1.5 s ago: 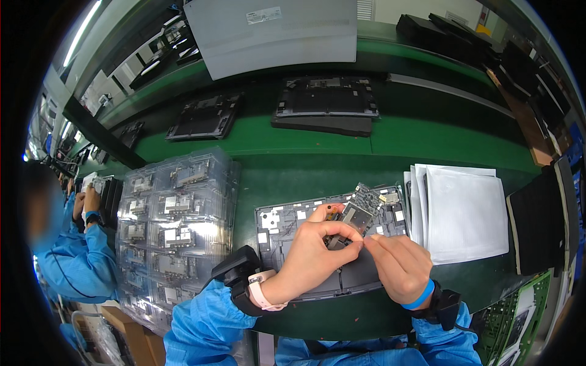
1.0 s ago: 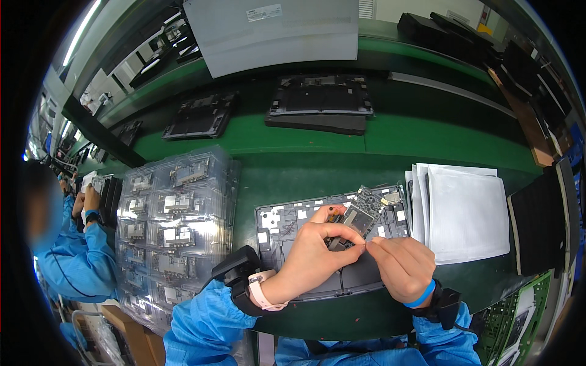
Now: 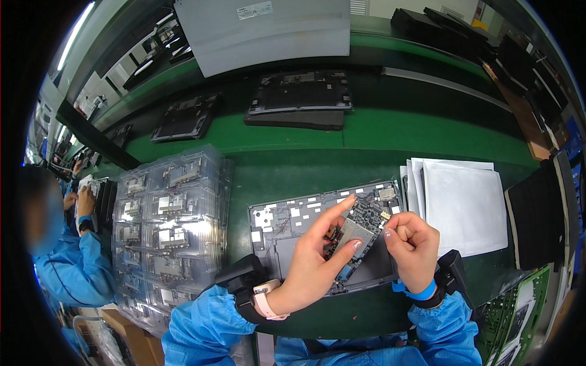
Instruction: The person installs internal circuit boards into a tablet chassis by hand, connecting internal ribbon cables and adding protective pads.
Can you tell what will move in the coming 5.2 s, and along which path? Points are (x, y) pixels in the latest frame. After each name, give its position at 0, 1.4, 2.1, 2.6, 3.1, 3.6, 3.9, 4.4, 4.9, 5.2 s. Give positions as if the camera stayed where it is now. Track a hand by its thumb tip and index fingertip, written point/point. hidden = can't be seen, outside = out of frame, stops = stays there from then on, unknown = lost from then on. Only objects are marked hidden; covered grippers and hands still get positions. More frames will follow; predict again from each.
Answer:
circuit board with metal shields: (354, 236) (332, 238) (367, 199) (368, 204) (368, 208) stops
left hand: (355, 246)/(351, 197) (335, 244)/(354, 206) (374, 216)/(372, 211) (372, 214)/(371, 214) (370, 222)/(372, 181) (370, 223)/(374, 183) (370, 224)/(373, 185) (370, 225)/(372, 184) (370, 221)/(376, 182) (372, 222)/(380, 183)
right hand: (382, 232)/(385, 230) (388, 231)/(390, 216) (380, 220)/(382, 217) (389, 217)/(389, 213) (394, 210)/(393, 209) stops

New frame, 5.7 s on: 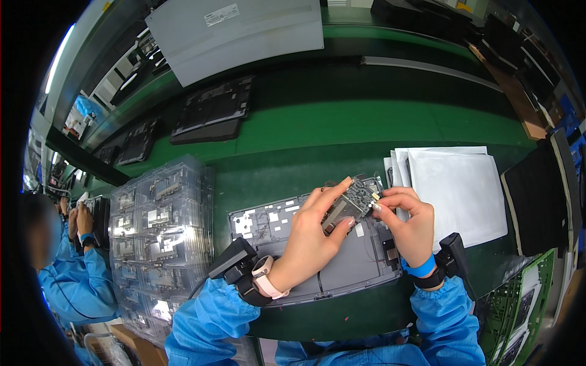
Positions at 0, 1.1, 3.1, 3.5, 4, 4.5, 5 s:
circuit board with metal shields: (348, 209) (298, 78) stops
gray tablet chassis: (314, 246) (312, 247) (299, 98) stops
left hand: (350, 223)/(352, 180) (229, 242)/(197, 191) (172, 285)/(162, 264) (175, 284)/(167, 262) (183, 287)/(173, 262) (184, 262)/(171, 237) (182, 273)/(173, 254)
right hand: (377, 208)/(379, 204) (395, 245)/(393, 225) (380, 239)/(385, 232) (383, 249)/(382, 243) (386, 245)/(382, 239) (353, 242)/(348, 235) (372, 243)/(367, 238)

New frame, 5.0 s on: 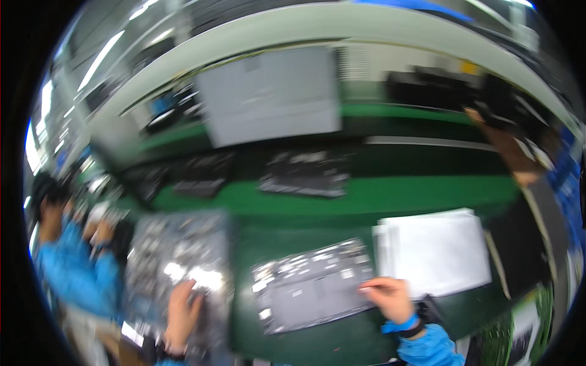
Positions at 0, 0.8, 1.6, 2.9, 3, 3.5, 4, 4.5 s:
clear plastic tray: (179, 274) (179, 274) (179, 274) (182, 286) (178, 285) outside outside outside
left hand: (200, 299)/(195, 282) (162, 237)/(164, 220) (157, 238)/(161, 216) (166, 269)/(165, 267) (162, 267)/(161, 267) (138, 358)/(132, 350) outside outside
right hand: (365, 291)/(361, 287) (386, 280)/(386, 277) (384, 283)/(384, 279) (383, 284)/(381, 281) (383, 284)/(381, 281) (391, 274)/(392, 272) (404, 259)/(400, 253) (409, 257)/(406, 252)

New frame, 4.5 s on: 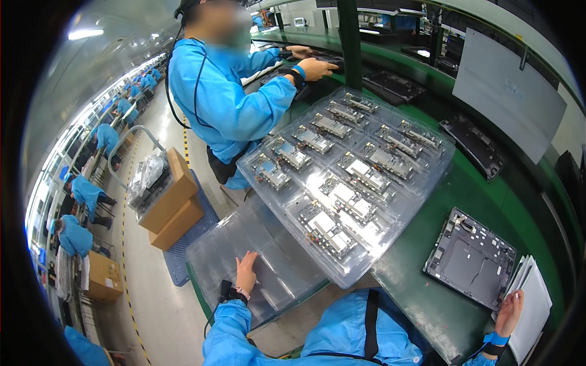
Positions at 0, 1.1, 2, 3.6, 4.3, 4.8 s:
circuit board with metal shields: (327, 231) (327, 231) (327, 231) (515, 245) (503, 263) (498, 264)
left hand: (250, 267)/(256, 253) (248, 262)/(255, 248) (275, 234)/(277, 216) (503, 261)/(512, 236) (490, 281)/(495, 276) (488, 281)/(489, 277)
right hand: (516, 296)/(517, 290) (514, 298)/(514, 294) (513, 301)/(513, 299) (508, 285)/(506, 285) (493, 283)/(489, 284) (487, 285)/(492, 283)

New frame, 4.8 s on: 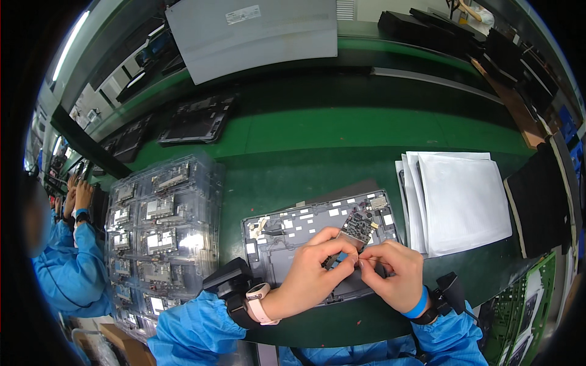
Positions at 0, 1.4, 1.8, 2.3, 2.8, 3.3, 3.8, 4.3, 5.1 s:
circuit board with metal shields: (349, 238) (351, 253) (351, 252) (321, 271) (321, 228) (349, 217) (351, 226) (352, 225) (358, 225)
left hand: (356, 261)/(355, 253) (353, 259)/(351, 216) (351, 260)/(353, 219) (331, 272)/(337, 233) (330, 236)/(339, 207) (363, 229)/(361, 224) (362, 224)/(365, 216) (360, 228)/(360, 189) (361, 228)/(366, 188)
right hand: (363, 261)/(367, 256) (381, 255)/(384, 251) (382, 249)/(385, 246) (398, 233)/(395, 222) (371, 229)/(373, 225) (370, 230)/(372, 227) (380, 222)/(379, 219) stops

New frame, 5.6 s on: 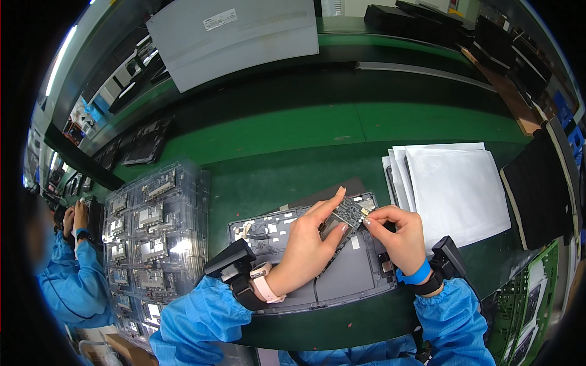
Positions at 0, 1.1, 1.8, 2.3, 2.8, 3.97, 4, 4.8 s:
gray tablet chassis: (311, 255) (314, 254) (300, 174) (304, 102) stops
circuit board with metal shields: (340, 225) (309, 226) (286, 145) (299, 88) stops
stack of black foam pads: (535, 188) (535, 188) (535, 188) (535, 188) (537, 190) (469, 130) (438, 134) (277, 240)
left hand: (343, 228)/(344, 188) (283, 230)/(287, 179) (224, 185)/(211, 160) (267, 109)/(243, 103) (415, 101)/(405, 71) (426, 126)/(428, 130) (379, 151)/(390, 144) (155, 292)/(169, 273)
right hand: (368, 224)/(368, 219) (383, 269)/(397, 230) (397, 225)/(407, 177) (533, 267)/(533, 258) (550, 243)/(546, 231) (538, 233)/(526, 213) (526, 229)/(509, 208) (427, 230)/(444, 197)

